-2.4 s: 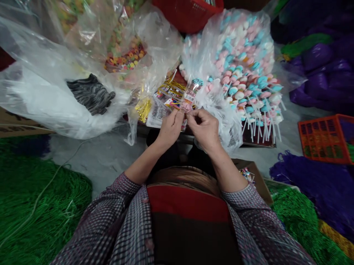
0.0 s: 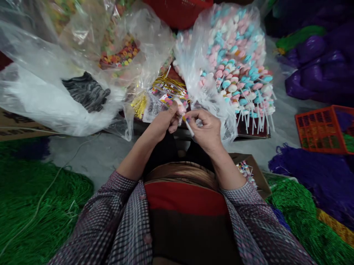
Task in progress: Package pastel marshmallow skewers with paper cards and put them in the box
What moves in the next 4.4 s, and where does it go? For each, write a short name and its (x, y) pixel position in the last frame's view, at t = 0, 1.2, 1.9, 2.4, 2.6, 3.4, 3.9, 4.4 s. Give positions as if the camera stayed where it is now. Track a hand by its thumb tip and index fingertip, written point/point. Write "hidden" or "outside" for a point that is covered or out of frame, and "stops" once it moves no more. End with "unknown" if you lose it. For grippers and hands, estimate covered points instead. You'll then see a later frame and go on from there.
clear printed candy wrapper: hidden (165, 102) (168, 97) (191, 107) (197, 113) (198, 118) (185, 104) (183, 103)
pastel marshmallow skewer: hidden hidden hidden hidden hidden hidden (253, 77) (265, 64)

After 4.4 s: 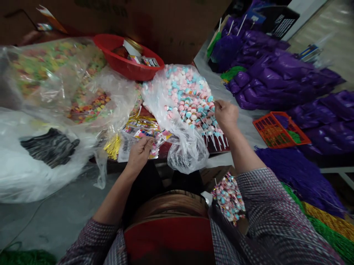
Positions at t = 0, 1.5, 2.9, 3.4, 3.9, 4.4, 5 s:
clear printed candy wrapper: (155, 139) (157, 150) (140, 114) (147, 121) (156, 136) (155, 130) (153, 132)
pastel marshmallow skewer: (210, 101) (186, 145) (163, 142) (158, 135) (157, 137) (157, 131) (153, 132)
left hand: (154, 139)/(155, 142) (153, 148)/(156, 151) (144, 109)/(134, 100) (162, 127)/(167, 132) (161, 132)/(168, 128) (170, 148)/(170, 149) (167, 149)/(168, 150)
right hand: (214, 104)/(211, 106) (206, 147)/(204, 144) (175, 156)/(171, 156) (170, 158)/(165, 157) (168, 159)/(164, 161) (172, 156)/(169, 144) (169, 156)/(163, 149)

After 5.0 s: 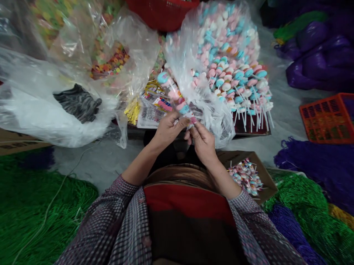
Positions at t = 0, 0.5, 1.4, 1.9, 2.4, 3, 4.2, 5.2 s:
clear printed candy wrapper: (174, 96) (183, 95) (202, 115) (200, 118) (197, 117) (196, 115) (201, 114) (145, 93)
pastel marshmallow skewer: (174, 96) (183, 95) (203, 114) (200, 118) (197, 117) (196, 115) (201, 116) (145, 94)
left hand: (189, 117)/(188, 120) (197, 114)/(203, 120) (196, 127)/(190, 131) (192, 123)/(186, 130) (192, 120)/(188, 125) (189, 116)/(185, 125) (203, 127)/(198, 136) (150, 102)/(151, 113)
right hand: (190, 127)/(183, 119) (188, 128)/(183, 139) (202, 110)/(198, 102) (219, 98)/(209, 101) (215, 101)/(205, 93) (207, 105)/(202, 92) (204, 108)/(196, 97) (175, 105)/(171, 107)

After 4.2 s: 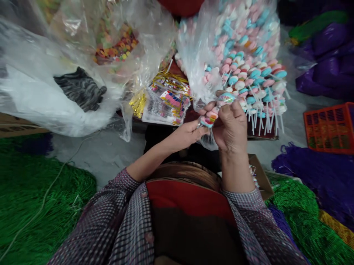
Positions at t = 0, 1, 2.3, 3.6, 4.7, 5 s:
clear printed candy wrapper: (215, 113) (154, 84) (182, 90) (190, 92) (188, 108) (175, 111)
pastel marshmallow skewer: (213, 114) (154, 85) (182, 90) (190, 93) (188, 108) (175, 111)
gold twist tie: hidden (177, 95) (180, 108) (185, 108) (190, 106) (189, 112)
left hand: (214, 126)/(206, 135) (159, 95)/(158, 106) unknown
right hand: (221, 105)/(211, 93) (183, 100)/(178, 102) (184, 109)/(180, 113) (186, 106)/(186, 114) (190, 105)/(188, 111) (187, 111)/(188, 118)

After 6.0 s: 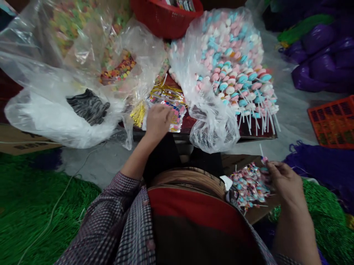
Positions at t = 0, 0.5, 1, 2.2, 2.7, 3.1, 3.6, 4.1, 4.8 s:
clear printed candy wrapper: (170, 112) (165, 108) (167, 106) (189, 118) (177, 107) (170, 103) (173, 106) (176, 119) (181, 128)
pastel marshmallow skewer with green jellies: hidden hidden hidden hidden hidden (217, 80) (216, 91) (207, 118) (211, 127)
left hand: (173, 111)/(173, 110) (158, 99)/(156, 99) (167, 96)/(164, 102) (187, 114)/(181, 123) (172, 110)/(171, 123) (167, 107)/(170, 114) (170, 108)/(168, 120) (167, 117)/(171, 126) (176, 125)/(173, 134)
right hand: (265, 160)/(268, 164) (252, 160)/(252, 158) (238, 144)/(232, 143) (202, 108)/(204, 129) (215, 84)/(217, 82) (217, 84)/(220, 87) (222, 115)/(221, 116) (231, 126)/(228, 130) (237, 134)/(237, 139)

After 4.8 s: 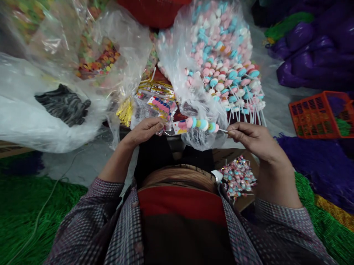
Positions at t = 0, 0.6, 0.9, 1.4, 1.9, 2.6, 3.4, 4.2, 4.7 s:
clear printed candy wrapper: (171, 127) (172, 126) (173, 127) (173, 123) (174, 123) (175, 120) (174, 124) (178, 119) (168, 88)
pastel marshmallow skewer with green jellies: (202, 125) (199, 127) (197, 134) (206, 123) (209, 125) (206, 122) (199, 128) (197, 125) (188, 116)
left hand: (166, 125)/(163, 133) (168, 126)/(162, 131) (169, 126)/(164, 131) (164, 121)/(164, 129) (167, 120)/(163, 128) (168, 119)/(165, 127) (170, 121)/(165, 129) (175, 109)/(174, 114) (183, 87)/(194, 83)
right hand: (226, 132)/(227, 136) (228, 134)/(227, 135) (224, 135)/(222, 137) (236, 130)/(231, 129) (239, 131)/(234, 130) (232, 134)/(229, 133) (227, 134)/(224, 133) (216, 139)/(210, 139) (203, 137)/(195, 138)

